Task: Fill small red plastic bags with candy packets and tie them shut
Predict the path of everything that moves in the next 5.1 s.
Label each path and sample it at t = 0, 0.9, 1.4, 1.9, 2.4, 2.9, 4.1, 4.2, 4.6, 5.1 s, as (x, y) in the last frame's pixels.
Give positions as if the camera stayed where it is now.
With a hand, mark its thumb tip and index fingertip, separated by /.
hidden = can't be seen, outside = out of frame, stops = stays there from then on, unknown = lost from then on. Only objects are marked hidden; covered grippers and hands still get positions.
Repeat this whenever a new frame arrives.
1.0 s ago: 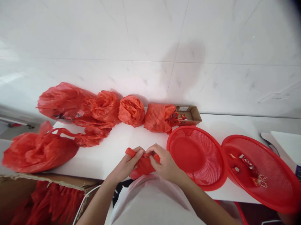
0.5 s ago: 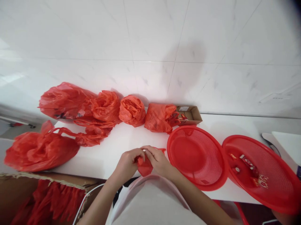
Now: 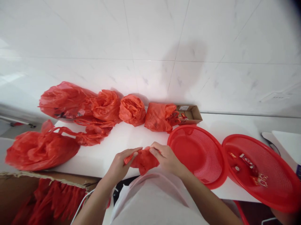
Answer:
small red plastic bag of candy: (144, 161) (138, 163) (144, 172) (143, 171) (138, 151) (134, 166) hidden hidden hidden hidden
flat empty red plastic bag: (92, 136) (92, 136) (92, 136) (92, 136) (92, 136) (92, 136) (92, 136) (86, 137) (90, 135) (96, 131)
left hand: (134, 155)/(140, 150) (127, 150)/(133, 148) (133, 161)/(138, 166) (125, 161)/(128, 170) (115, 157)/(119, 159) (126, 166)/(131, 163) (80, 150)/(85, 145) (82, 146)/(86, 143) (91, 139)/(94, 138) (104, 143)/(107, 137)
right hand: (154, 148)/(154, 155) (142, 159)/(144, 154) (153, 157)/(157, 158) (159, 153)/(164, 159) (151, 149)/(158, 154) (144, 157)/(147, 161) (151, 156)/(153, 159) (151, 156)/(152, 159) (150, 156)/(151, 160) (212, 152)/(211, 152)

